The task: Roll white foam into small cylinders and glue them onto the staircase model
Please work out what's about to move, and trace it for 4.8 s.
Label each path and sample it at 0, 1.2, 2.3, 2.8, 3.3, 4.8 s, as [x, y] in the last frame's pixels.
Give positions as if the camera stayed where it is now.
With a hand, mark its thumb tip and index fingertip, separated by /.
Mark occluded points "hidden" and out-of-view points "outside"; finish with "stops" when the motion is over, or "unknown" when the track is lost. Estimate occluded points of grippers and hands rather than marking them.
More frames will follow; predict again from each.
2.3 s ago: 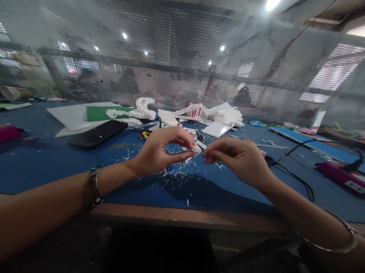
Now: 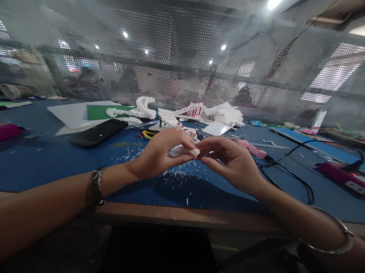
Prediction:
left hand: [195, 157]/[195, 153] [196, 155]/[204, 140] [196, 159]/[203, 138] [195, 158]/[203, 138] [190, 156]/[203, 137] [199, 162]/[201, 157]
right hand: [200, 160]/[197, 148] [201, 155]/[205, 155] [205, 147]/[207, 156] [200, 153]/[209, 161] [200, 157]/[204, 163] [197, 161]/[196, 168]

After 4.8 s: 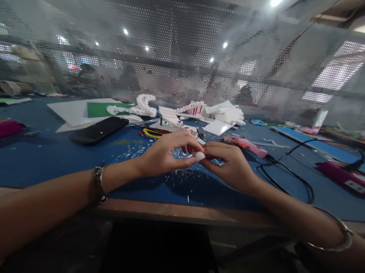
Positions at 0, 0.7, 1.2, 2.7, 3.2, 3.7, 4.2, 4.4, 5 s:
small white foam roll: [200, 155] [198, 159] [198, 161] [194, 155] [187, 148] [192, 154] [195, 152] [196, 154] [180, 116]
left hand: [200, 159]/[202, 155] [200, 164]/[200, 159] [198, 172]/[202, 162] [202, 163]/[213, 152] [195, 155]/[191, 159] [195, 162]/[197, 167] [200, 155]/[194, 165] [199, 154]/[194, 163] [182, 120]/[180, 128]
right hand: [198, 159]/[197, 166] [199, 160]/[195, 162] [201, 166]/[194, 168] [194, 160]/[190, 163] [195, 163]/[190, 156] [191, 157]/[188, 151] [199, 155]/[193, 152] [199, 155]/[195, 153] [196, 138]/[190, 134]

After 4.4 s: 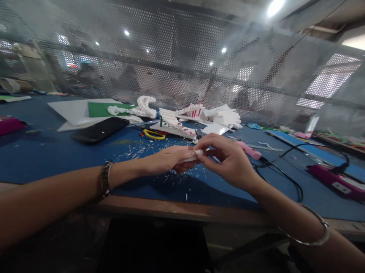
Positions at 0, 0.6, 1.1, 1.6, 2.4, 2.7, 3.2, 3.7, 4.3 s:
small white foam roll: [195, 154] [181, 119] [141, 95] [143, 79] [165, 110] [176, 119] hidden hidden hidden
red and yellow scissors: [155, 134] [155, 134] [148, 133] [161, 125] [205, 127] [197, 147] [198, 149] stops
white foam staircase model: [174, 124] [174, 124] [174, 124] [178, 110] [178, 122] stops
left hand: [198, 154]/[193, 163] [182, 122]/[181, 130] [147, 97]/[147, 102] [151, 80]/[150, 91] [167, 115]/[167, 119] [178, 121]/[174, 130] [185, 129]/[178, 138] [183, 131]/[178, 139] [181, 135]/[178, 144]
right hand: [198, 156]/[194, 153] [195, 139]/[190, 135] [145, 135]/[146, 131] [151, 130]/[152, 128] [186, 133]/[195, 134] [183, 153]/[193, 148] [181, 155]/[192, 148] [179, 156]/[200, 157] [179, 155]/[197, 156]

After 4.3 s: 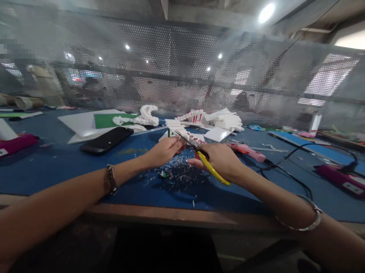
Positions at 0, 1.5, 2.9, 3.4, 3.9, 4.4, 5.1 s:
small white foam roll: hidden [155, 132] hidden hidden [192, 112] [194, 119] [190, 125]
red and yellow scissors: [202, 155] [205, 159] [196, 168] stops
white foam staircase model: [181, 131] [181, 131] [168, 115] [164, 122] [175, 126] [171, 115] [171, 115]
left hand: [185, 142]/[182, 151] [159, 136]/[154, 141] [154, 114]/[162, 107] [156, 117]/[164, 109] [171, 119]/[170, 110] [195, 123]/[196, 119] [188, 126]/[189, 126]
right hand: [184, 162]/[201, 161] [195, 165]/[210, 163] [179, 126]/[177, 125] [168, 128]/[164, 127] [192, 111]/[189, 111] [193, 122]/[196, 119] [193, 126]/[189, 124]

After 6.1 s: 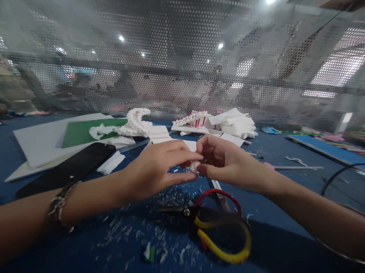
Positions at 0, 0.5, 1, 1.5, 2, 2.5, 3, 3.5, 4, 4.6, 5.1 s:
small white foam roll: [194, 166] [195, 173] [194, 162] [193, 149] [195, 156] [195, 158] [195, 159] [195, 163] [192, 157] [189, 165] [187, 162]
left hand: [195, 173]/[202, 163] [196, 176]/[202, 173] [194, 169]/[201, 161] [193, 151]/[197, 150] [197, 164]/[202, 154] [197, 157]/[199, 153] [199, 162]/[199, 158] [197, 161]/[203, 165] [195, 156]/[199, 162] [193, 163]/[192, 166] [191, 159]/[190, 161]
right hand: [197, 172]/[201, 157] [200, 176]/[200, 163] [196, 164]/[194, 156] [200, 159]/[193, 137] [199, 161]/[189, 151] [199, 164]/[191, 155] [197, 166]/[195, 159] [196, 168]/[196, 163] [194, 169]/[193, 153] [264, 158]/[283, 162] [263, 176]/[278, 183]

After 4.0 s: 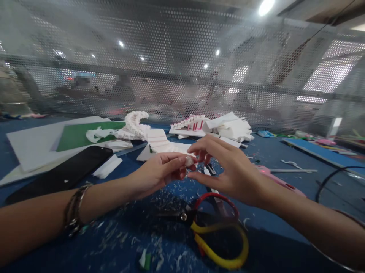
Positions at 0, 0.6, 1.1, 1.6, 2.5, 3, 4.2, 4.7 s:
small white foam roll: [189, 161] [186, 169] [185, 166] [185, 166] [185, 166] [184, 166] [192, 179] [193, 179]
pink hot glue gun: [275, 177] [275, 177] [259, 171] [258, 158] [253, 154] [246, 148] [230, 158] [229, 158]
left hand: [191, 159]/[196, 165] [190, 167]/[189, 170] [188, 163]/[188, 165] [188, 162]/[185, 165] [188, 165]/[186, 167] [185, 162]/[185, 167] [193, 174]/[191, 177] [193, 173]/[191, 176]
right hand: [191, 173]/[190, 156] [259, 162]/[278, 165] [259, 179]/[274, 186] [262, 169]/[269, 174] [258, 168]/[264, 168] [251, 171]/[261, 162] [237, 181]/[247, 165] [237, 180]/[247, 164]

